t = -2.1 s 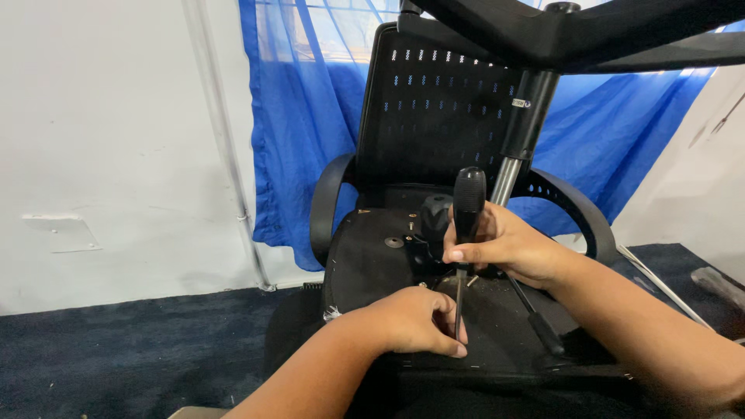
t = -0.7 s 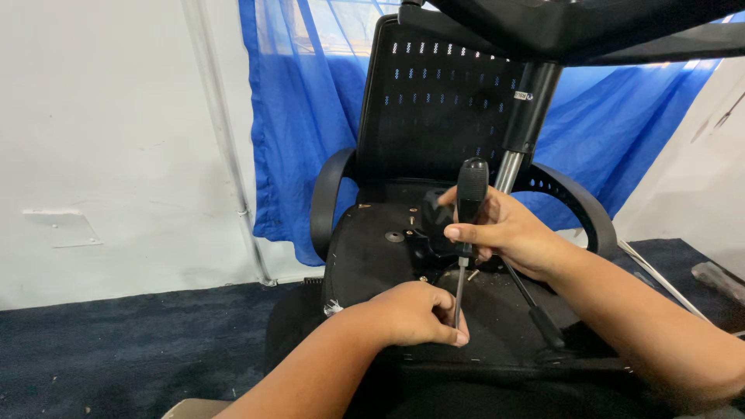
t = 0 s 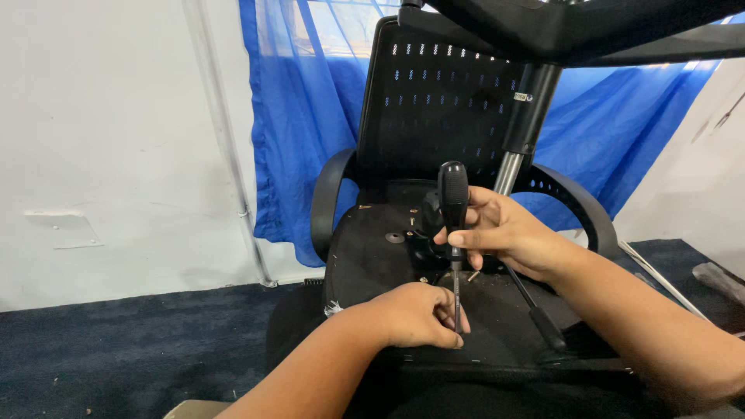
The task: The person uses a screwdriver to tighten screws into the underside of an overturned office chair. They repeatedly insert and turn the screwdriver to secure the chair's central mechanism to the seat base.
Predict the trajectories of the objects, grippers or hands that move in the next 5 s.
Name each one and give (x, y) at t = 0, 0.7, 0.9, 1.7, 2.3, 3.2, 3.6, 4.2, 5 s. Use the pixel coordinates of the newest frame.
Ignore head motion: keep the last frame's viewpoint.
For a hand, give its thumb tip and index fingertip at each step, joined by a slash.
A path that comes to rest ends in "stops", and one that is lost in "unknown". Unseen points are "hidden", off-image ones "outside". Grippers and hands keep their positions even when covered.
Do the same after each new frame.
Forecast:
left hand: (461, 346)/(463, 334) (465, 267)/(467, 279) (457, 255)/(445, 251) (459, 254)/(447, 247) (459, 257)/(446, 248) (455, 221)/(446, 157) (473, 214)/(444, 167) (463, 204)/(446, 156) (453, 204)/(446, 161)
right hand: (454, 237)/(438, 205) (461, 228)/(434, 207) (452, 232)/(446, 211) (448, 239)/(431, 203) (447, 236)/(432, 204) (462, 230)/(446, 192) (480, 204)/(461, 200) (472, 209)/(461, 215) (466, 224)/(454, 220)

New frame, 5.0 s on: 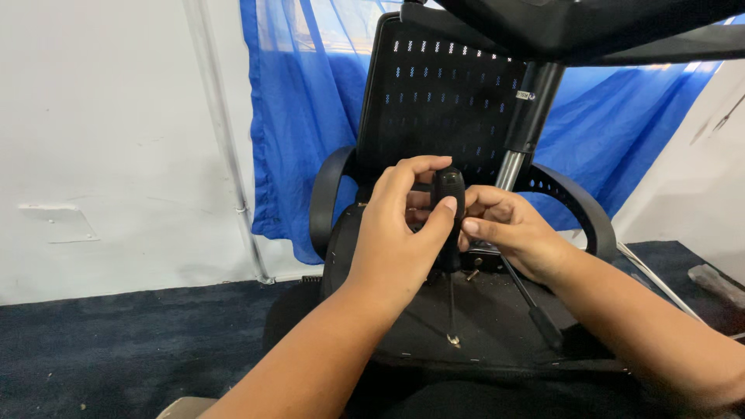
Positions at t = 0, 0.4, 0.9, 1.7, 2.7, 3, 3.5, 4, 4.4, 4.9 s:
black-handled screwdriver: (451, 228) (451, 230) (451, 230) (447, 231) (450, 237) (442, 240) (446, 236) (451, 229) (462, 223) (465, 223)
left hand: (455, 205)/(449, 161) (457, 203)/(450, 163) (457, 206)/(450, 160) (453, 205)/(440, 168) (466, 203)/(448, 176) (444, 197)/(433, 176) (447, 197)/(449, 174) (459, 207)/(455, 158) (472, 271)/(441, 230) (460, 348)/(451, 335)
right hand: (467, 225)/(455, 220) (463, 234)/(438, 211) (469, 231)/(443, 222) (466, 233)/(445, 228) (463, 242)/(443, 231) (462, 243)/(451, 242) (463, 241)/(445, 237) (461, 242)/(434, 219) (446, 243)/(443, 202) (488, 180)/(445, 182)

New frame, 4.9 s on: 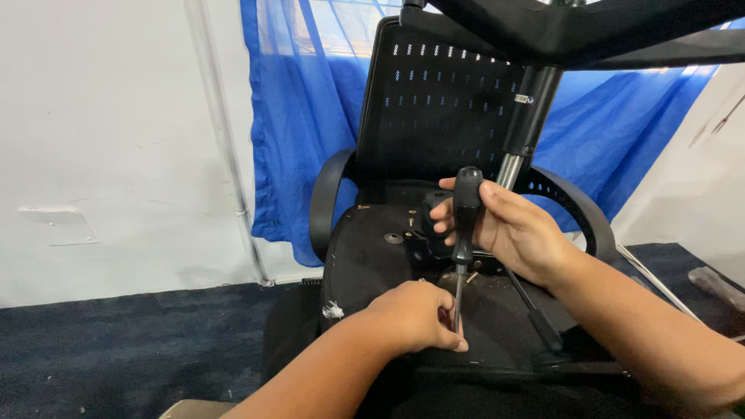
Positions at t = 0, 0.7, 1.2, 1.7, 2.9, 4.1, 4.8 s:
left hand: (460, 352)/(451, 339) (473, 328)/(458, 304) (474, 258)/(453, 244) (469, 259)/(453, 251) (457, 354)/(441, 338) (459, 350)/(441, 336) (456, 350)/(449, 340)
right hand: (486, 184)/(444, 186) (476, 185)/(453, 177) (470, 196)/(453, 175) (469, 194)/(455, 184) (460, 213)/(456, 161) (481, 205)/(461, 161) (468, 206)/(459, 158)

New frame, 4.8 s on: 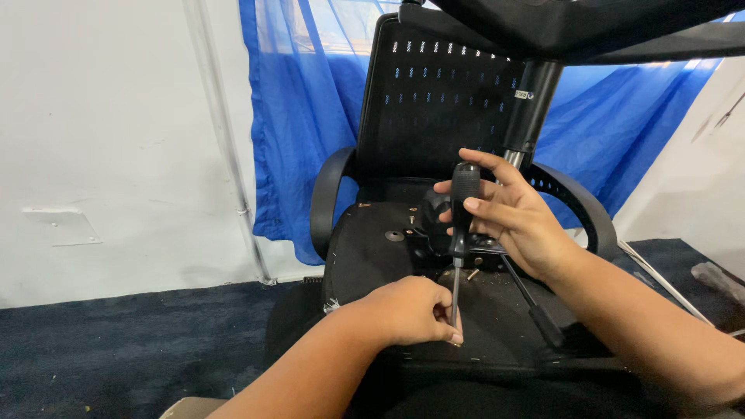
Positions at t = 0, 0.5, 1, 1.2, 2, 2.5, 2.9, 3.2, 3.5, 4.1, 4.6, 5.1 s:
black-handled screwdriver: (461, 223) (462, 223) (461, 223) (461, 223) (464, 227) (471, 227) (450, 227) (455, 227) (466, 222) (467, 214) (454, 200) (431, 190)
left hand: (457, 345)/(450, 336) (458, 345)/(452, 334) (461, 347)/(453, 336) (461, 347)/(453, 330) (459, 349)/(453, 334) (459, 348)/(452, 335) (478, 270)/(461, 254) (476, 295)/(449, 256) (467, 334)/(447, 289) (460, 319)/(423, 269) (432, 290)/(421, 281) (432, 282)/(422, 274)
right hand: (469, 202)/(461, 154) (471, 200)/(461, 156) (473, 195)/(456, 158) (469, 198)/(460, 157) (462, 205)/(467, 161) (458, 201)/(482, 162) (456, 207)/(454, 160) (455, 211)/(459, 155) (467, 196)/(476, 155) (473, 190)/(484, 157) (465, 177)/(473, 143) (440, 162)/(457, 127)

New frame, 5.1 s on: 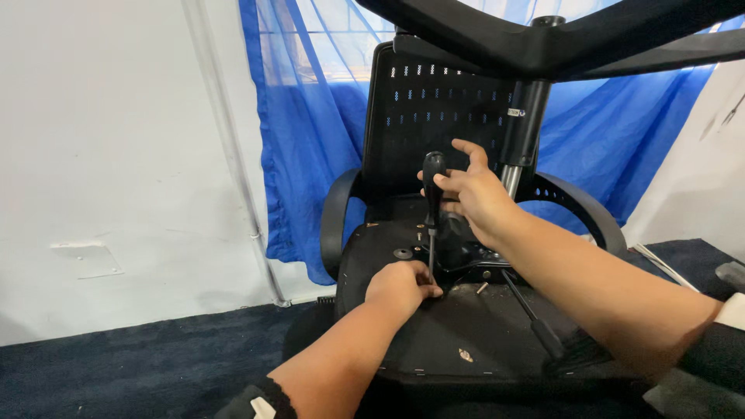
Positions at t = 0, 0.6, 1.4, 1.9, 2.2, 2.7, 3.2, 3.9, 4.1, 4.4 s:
black-handled screwdriver: (433, 204) (443, 204) (442, 211) (447, 206) (451, 204) (439, 206) (432, 208) (438, 210) stops
left hand: (439, 293)/(429, 287) (438, 292)/(432, 286) (439, 292)/(433, 290) (440, 288)/(433, 282) (444, 287)/(433, 284) (443, 288)/(435, 282) (446, 287)/(435, 285) (438, 248)/(444, 245) (434, 243)/(443, 244) (435, 242)/(441, 236)
right hand: (439, 177)/(455, 143) (438, 208)/(458, 151) (443, 199)/(453, 154) (445, 210)/(464, 161) (443, 214)/(451, 189) (431, 220)/(441, 195) (427, 221)/(426, 195) (426, 210)/(448, 158) (434, 206)/(447, 159) (437, 203)/(451, 160)

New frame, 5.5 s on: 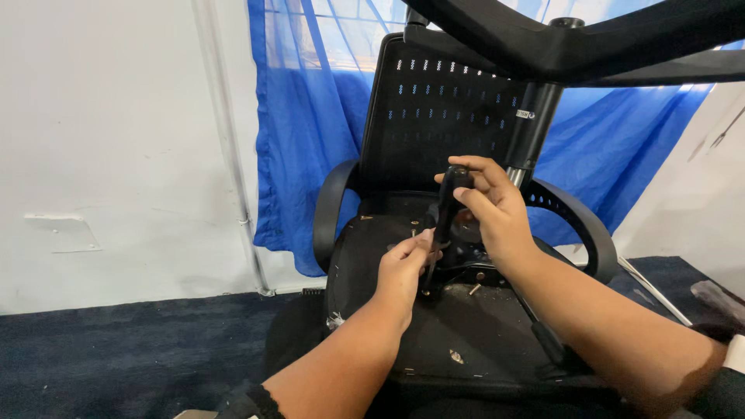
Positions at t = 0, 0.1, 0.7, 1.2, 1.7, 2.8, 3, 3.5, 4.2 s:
right hand: (458, 191)/(452, 160) (458, 192)/(450, 159) (458, 185)/(457, 159) (445, 203)/(452, 163) (441, 201)/(462, 161) (446, 203)/(456, 167) (440, 200)/(447, 172) (433, 208)/(445, 176) (437, 216)/(453, 181)

